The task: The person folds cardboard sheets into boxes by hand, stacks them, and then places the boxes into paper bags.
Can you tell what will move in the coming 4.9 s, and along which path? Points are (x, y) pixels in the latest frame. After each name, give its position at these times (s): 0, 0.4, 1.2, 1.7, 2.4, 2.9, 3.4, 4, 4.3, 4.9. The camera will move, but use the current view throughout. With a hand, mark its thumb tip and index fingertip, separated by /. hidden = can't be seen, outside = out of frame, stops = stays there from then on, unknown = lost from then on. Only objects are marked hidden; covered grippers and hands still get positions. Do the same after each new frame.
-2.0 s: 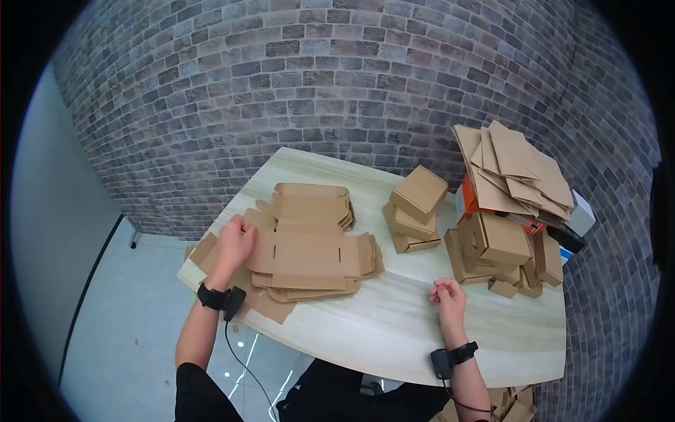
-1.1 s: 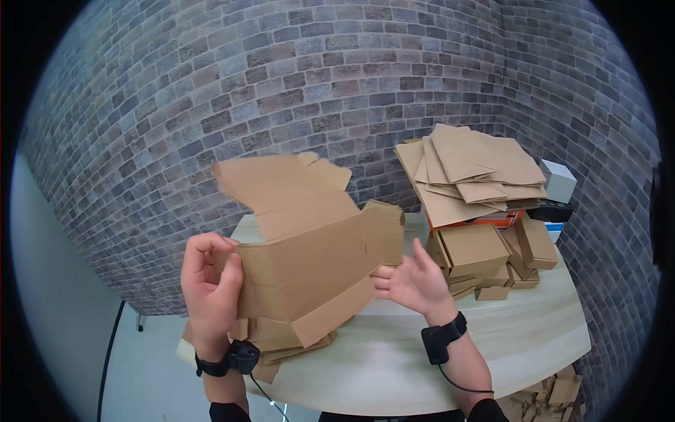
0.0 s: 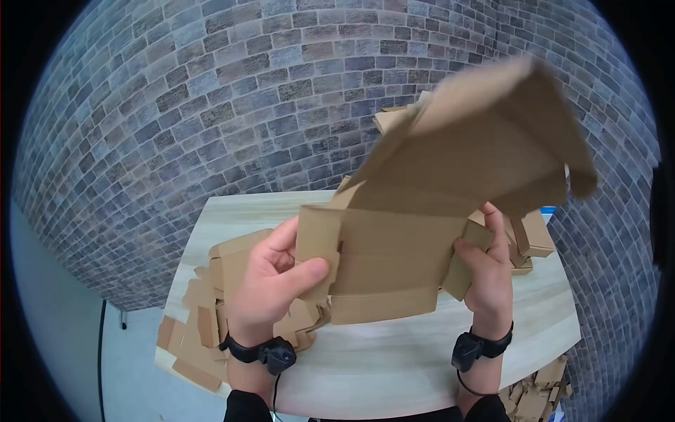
brown cardboard folding box: (411, 216) (394, 265) (394, 271) (385, 269) (355, 280) (365, 270) (395, 251) (385, 252) (383, 243) (395, 246)
left hand: (315, 263)/(321, 208) (322, 235)/(337, 205) (335, 217)/(356, 200) (356, 237)/(356, 215) (317, 219)/(334, 216) (317, 220)/(335, 212) (333, 269)/(352, 195) (330, 240)/(333, 188) (319, 231)/(287, 183) (332, 240)/(322, 192)
right hand: (458, 241)/(467, 198) (469, 247)/(452, 210) (436, 237)/(431, 209) (437, 244)/(435, 198) (424, 376)/(416, 218) (384, 313)/(404, 225) (420, 274)/(435, 209) (426, 262)/(430, 211) (458, 241)/(502, 192) (456, 253)/(481, 189)

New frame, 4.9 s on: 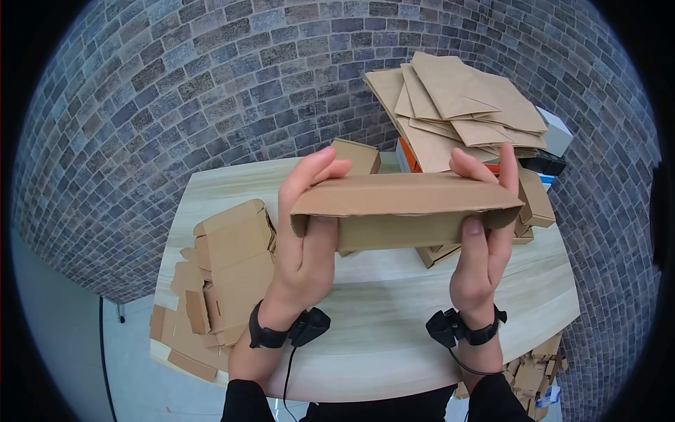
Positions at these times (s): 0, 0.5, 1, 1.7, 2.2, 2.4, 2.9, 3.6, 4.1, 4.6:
brown cardboard folding box: (404, 209) (418, 216) (421, 215) (424, 217) (425, 219) (426, 218) stops
left hand: (325, 204)/(310, 147) (335, 275)/(301, 137) (343, 257)/(310, 136) (366, 232)/(348, 160) (373, 236)/(360, 172) (374, 236)/(362, 173) (375, 239)/(364, 176) (382, 236)/(370, 176) (384, 235)/(375, 181) (385, 236)/(375, 182)
right hand: (476, 217)/(499, 145) (521, 221)/(515, 144) (528, 228)/(499, 162) (522, 226)/(501, 159) (535, 226)/(501, 159) (534, 226)/(501, 160) (542, 226)/(500, 159) (534, 216)/(497, 157) (526, 209)/(492, 161) unknown

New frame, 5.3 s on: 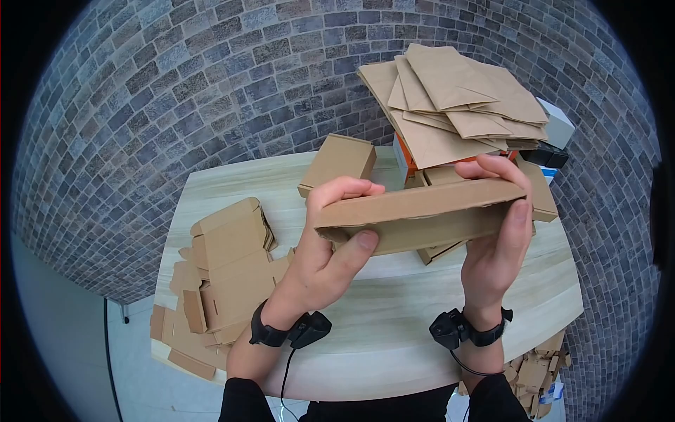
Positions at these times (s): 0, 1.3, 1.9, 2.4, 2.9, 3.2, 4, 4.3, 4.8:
brown cardboard folding box: (421, 215) (423, 217) (428, 218) (434, 218) (441, 224) (432, 222) (417, 199) (404, 194) (409, 199)
right hand: (525, 202)/(484, 156) (536, 202)/(486, 155) (543, 195)/(496, 137) (546, 192)/(501, 136) (552, 184)/(503, 133) (548, 186)/(499, 134) (529, 178)/(493, 125) (519, 195)/(500, 126) (533, 189)/(494, 130)

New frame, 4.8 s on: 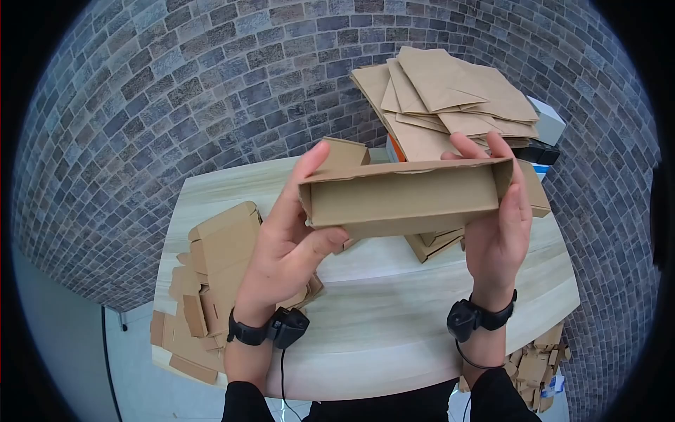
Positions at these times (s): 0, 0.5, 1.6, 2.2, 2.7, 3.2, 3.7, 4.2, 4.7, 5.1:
brown cardboard folding box: (404, 198) (400, 197) (287, 161) (330, 153) stops
brown cardboard folding box: (230, 266) (230, 266) (230, 266) (230, 266) (230, 266) (246, 284) (220, 297) (363, 200) (394, 204) (378, 168)
left hand: (348, 234)/(320, 148) (338, 223)/(319, 157) (265, 217)/(250, 174) (351, 230)/(366, 199) (195, 273)/(183, 262) (205, 301)/(193, 303) (135, 298)/(125, 265) (70, 285)/(81, 174) (298, 199)/(280, 160) (316, 215)/(310, 153)
right hand: (521, 184)/(483, 130) (498, 198)/(482, 166) (527, 170)/(516, 161) (564, 182)/(558, 173) (577, 189)/(564, 176) (577, 192)/(563, 176) (562, 196)/(549, 189) (481, 206)/(427, 180) (538, 272)/(475, 156) (464, 214)/(460, 148)

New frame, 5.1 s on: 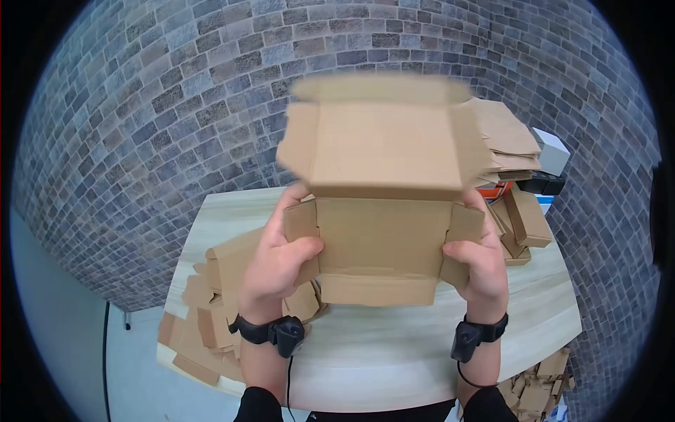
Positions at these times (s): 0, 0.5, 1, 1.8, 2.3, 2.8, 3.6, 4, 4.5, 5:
brown cardboard folding box: (380, 200) (378, 264) (396, 268) (362, 240) (393, 223) (390, 216) (391, 210) (397, 214) (389, 203) (398, 214)
left hand: (324, 237)/(322, 186) (291, 245)/(316, 192) (341, 220)/(355, 189) (302, 195)/(323, 183) (308, 271)/(320, 164) (333, 228)/(275, 161) (331, 223)/(319, 162) (334, 264)/(323, 161) (345, 229)/(317, 168) (336, 221)/(319, 165)
right hand: (449, 242)/(450, 185) (469, 255)/(460, 213) (450, 236)/(463, 209) (381, 319)/(409, 188) (445, 221)/(444, 173) (444, 224)/(458, 171) (435, 223)/(462, 194) (439, 228)/(474, 184) (426, 231)/(457, 172) (440, 228)/(457, 178)

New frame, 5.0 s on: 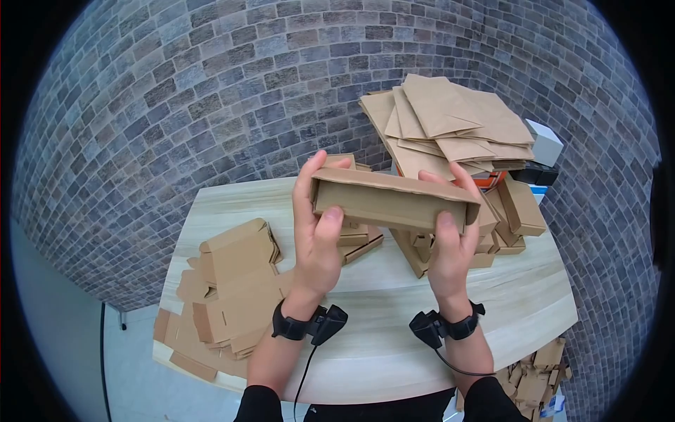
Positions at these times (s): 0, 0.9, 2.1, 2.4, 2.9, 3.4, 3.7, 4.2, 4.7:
brown cardboard folding box: (393, 200) (405, 200) (394, 204) (389, 195) (407, 200) (402, 195) (403, 199) stops
left hand: (334, 205)/(316, 150) (338, 209)/(322, 146) (339, 208)/(329, 167) (338, 201)/(320, 154) (359, 214)/(382, 182) (348, 210)/(379, 189) (363, 217)/(389, 199) (368, 223)/(395, 213) (357, 218)/(385, 202)
right hand: (438, 211)/(454, 163) (473, 215)/(490, 155) (448, 230)/(451, 166) (440, 205)/(459, 154) (465, 188)/(467, 164) (454, 202)/(452, 181) (456, 198)/(453, 190) (450, 204)/(455, 201) (449, 197)/(448, 193)

